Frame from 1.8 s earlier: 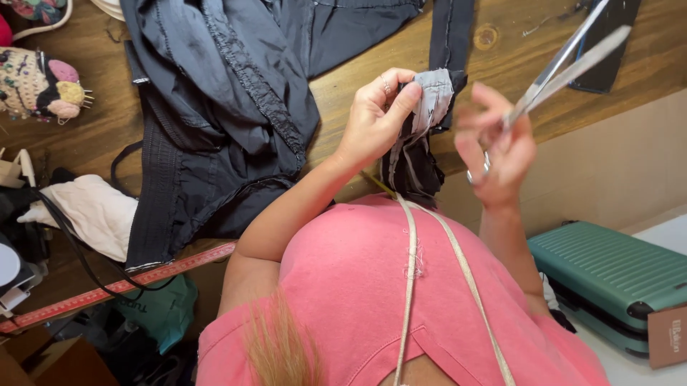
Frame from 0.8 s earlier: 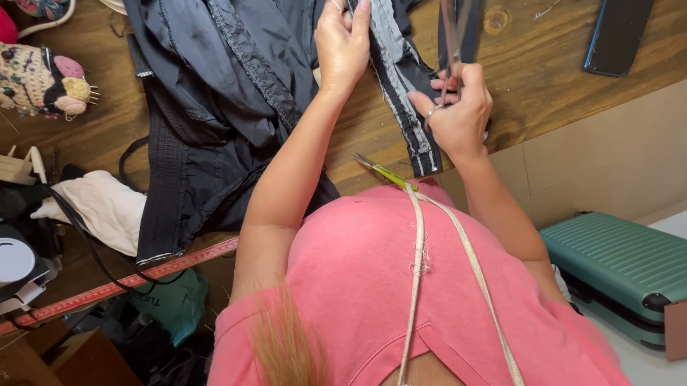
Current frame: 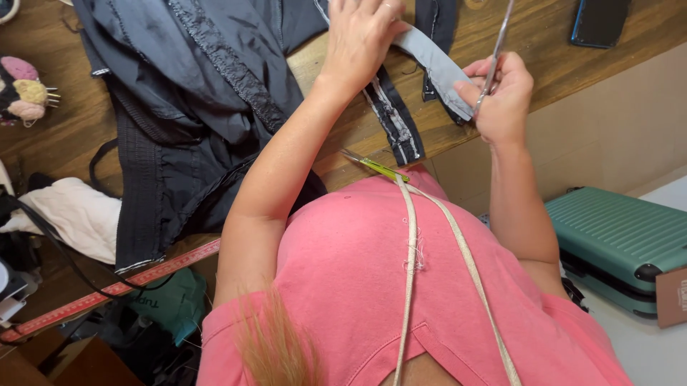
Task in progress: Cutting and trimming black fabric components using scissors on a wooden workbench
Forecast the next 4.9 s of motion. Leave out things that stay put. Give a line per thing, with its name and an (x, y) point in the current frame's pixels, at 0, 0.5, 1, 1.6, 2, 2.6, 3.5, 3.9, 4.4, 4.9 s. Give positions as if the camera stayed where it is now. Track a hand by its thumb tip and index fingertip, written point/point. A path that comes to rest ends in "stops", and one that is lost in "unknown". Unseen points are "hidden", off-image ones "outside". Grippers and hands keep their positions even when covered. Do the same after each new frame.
large silver scissors: (496, 54) (494, 47) (399, 28) (412, 17) (441, 84) (468, 112) (450, 129) (491, 57) (487, 73) (487, 73)
black fabric strip with gray lining: (424, 51) (415, 46) (389, 57) (385, 68) (390, 81) (398, 88) (402, 83) (389, 95) (396, 129) (391, 79)
black fabric strip with white piping: (389, 107) (389, 107) (389, 107) (389, 107) (389, 107) (389, 107) (389, 107) (389, 107) (328, 113) (523, 25)
left hand: (406, 25)/(396, 15) (432, 90)/(432, 83) (418, 133)/(404, 118) (376, 120)/(358, 122) (393, 117)/(375, 126) (398, 113)/(390, 117) (402, 120)/(389, 99) (389, 143)/(372, 113) (385, 147)/(376, 124) (372, 130)/(365, 112)
right hand: (457, 83)/(481, 71) (451, 86)/(470, 74) (387, 75)/(403, 36) (379, 18)/(396, 7) (403, 111)/(429, 99) (429, 125)/(445, 117) (435, 184)/(446, 144) (480, 74)/(486, 49) (359, 70)/(334, 63) (449, 20)/(437, 25)

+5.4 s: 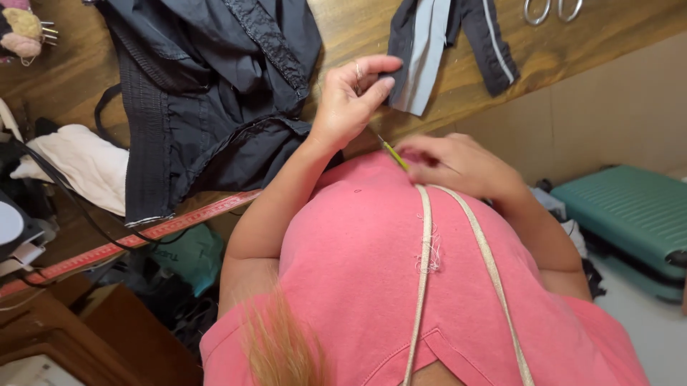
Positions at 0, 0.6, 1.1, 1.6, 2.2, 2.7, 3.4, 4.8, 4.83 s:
yellow-green thread snips: (393, 153) (417, 120) (416, 108) (417, 105) (413, 103) (411, 108) (407, 102) (415, 99) (413, 101)
black fabric strip with gray lining: (423, 43) (409, 62) (409, 50) (408, 56) (405, 58) (405, 64) (406, 64) (410, 59) (409, 59)
left hand: (391, 85)/(396, 66) (385, 108)/(376, 60) (391, 102)/(379, 67) (398, 112)/(388, 116) (394, 122)/(388, 122) (394, 114)/(384, 116) (398, 116)/(388, 120) (391, 101)/(395, 101) (390, 96)/(396, 99)
right hand: (410, 173)/(404, 152) (417, 132)/(414, 142) (412, 121)/(407, 133) (409, 111)/(408, 137) (409, 108)/(412, 137) (405, 110)/(405, 136) stops

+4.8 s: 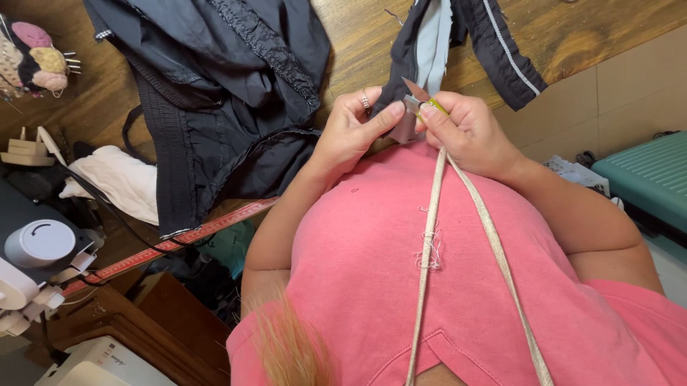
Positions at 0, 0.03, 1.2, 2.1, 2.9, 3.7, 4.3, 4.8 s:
black fabric strip with gray lining: (422, 56) (421, 56) (414, 48) (408, 52) (401, 45) (400, 43) (424, 46) (392, 140)
left hand: (403, 104)/(407, 103) (401, 98)/(409, 100) (398, 74)/(405, 106) (390, 86)/(384, 92) (386, 80)/(384, 82) (398, 88)/(379, 95) (413, 123)/(414, 117) (385, 153)/(390, 157)
right hand: (421, 111)/(417, 137) (418, 111)/(416, 137) (416, 109)/(413, 130) (415, 98)/(422, 108) (419, 86)/(421, 89) (421, 74)/(421, 76) (431, 107)/(424, 111) (394, 162)/(395, 160)

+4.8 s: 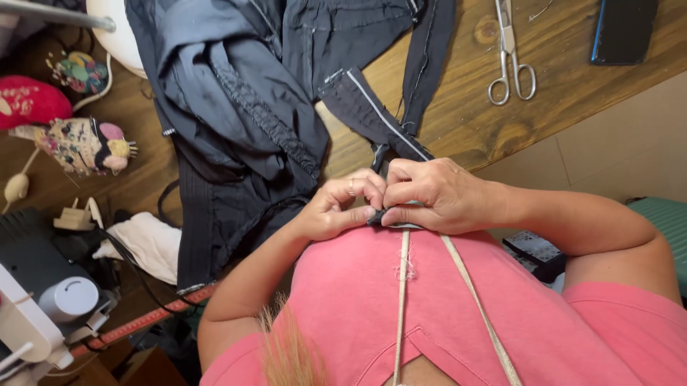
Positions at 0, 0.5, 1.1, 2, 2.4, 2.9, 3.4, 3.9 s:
black fabric strip with gray lining: (380, 198) (380, 202) (390, 185) (377, 194) (376, 121) (357, 172) (333, 114) (349, 137)
left hand: (375, 209)/(380, 212) (380, 223)/(381, 215) (381, 270)/(373, 257) (379, 292)/(358, 260) (380, 179)/(360, 156) (342, 233)/(324, 221) (368, 152)/(355, 147) (354, 150)/(335, 147)
right hand: (382, 214)/(383, 214) (384, 198)/(398, 215) (395, 258)/(425, 246) (400, 257)/(430, 239) (384, 167)/(406, 150) (433, 182)/(477, 174) (369, 135)/(360, 113) (368, 135)/(367, 131)

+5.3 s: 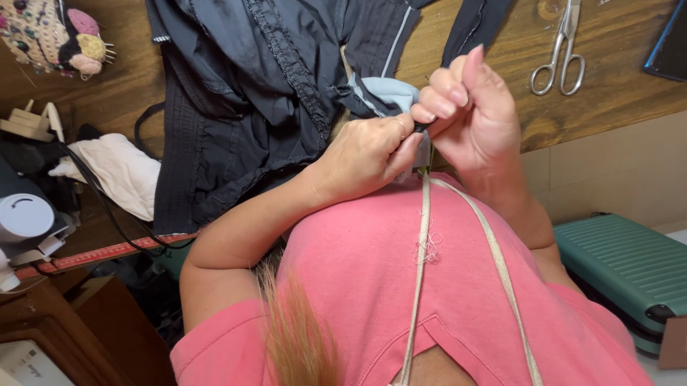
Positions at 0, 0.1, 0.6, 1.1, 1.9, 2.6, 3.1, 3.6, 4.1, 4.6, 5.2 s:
yellow-green thread snips: (428, 159) (428, 159) (428, 159) (428, 159) (438, 122) (439, 128) (445, 133) (443, 144) (444, 157) (427, 161) (427, 161)
black fabric strip with gray lining: (389, 99) (386, 96) (391, 112) (385, 70) (391, 76) (396, 82) (403, 84) (409, 87) (404, 92) (396, 92) (388, 83)
left hand: (417, 139)/(404, 140) (418, 136)/(404, 144) (403, 144)/(382, 165) (414, 97)/(393, 108) (414, 108)/(403, 114) (413, 114)/(405, 128) (413, 114)/(405, 131) (418, 118)/(407, 134) (412, 123)/(402, 121) (407, 122)/(387, 119) (398, 110)/(392, 111)
right hand: (475, 49)/(470, 98) (472, 40)/(465, 88) (467, 19)/(463, 67) (419, 122)/(459, 124) (435, 93)/(420, 145) (433, 103)/(427, 146) (440, 112)/(435, 150) (442, 122)/(436, 162) (429, 136)/(461, 104) (416, 102)/(421, 119) (448, 57)/(434, 98)

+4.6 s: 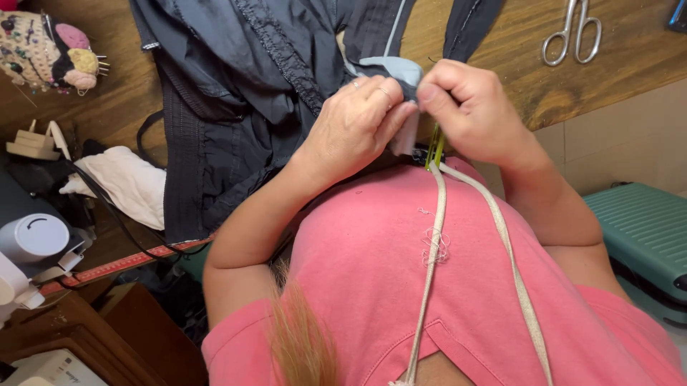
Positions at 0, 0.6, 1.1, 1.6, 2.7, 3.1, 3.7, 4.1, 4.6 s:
black fabric strip with gray lining: (397, 79) (389, 71) (410, 106) (398, 85) (389, 159) (392, 145) (399, 112) (411, 84) (501, 41)
left hand: (412, 110)/(390, 109) (401, 98)/(395, 100) (422, 120)/(406, 135) (404, 114)/(402, 112) (382, 117)/(396, 140) (386, 124)/(389, 142) (407, 124)/(377, 125) (430, 153)/(427, 96) (425, 64)/(416, 38)
right hand: (420, 88)/(426, 106) (451, 37)/(438, 83) (455, 29)/(447, 80) (448, 51)/(445, 91) (425, 54)/(433, 101) (436, 50)/(448, 94) (492, 52)/(462, 63) (425, 109)/(432, 72) (566, 28)/outside

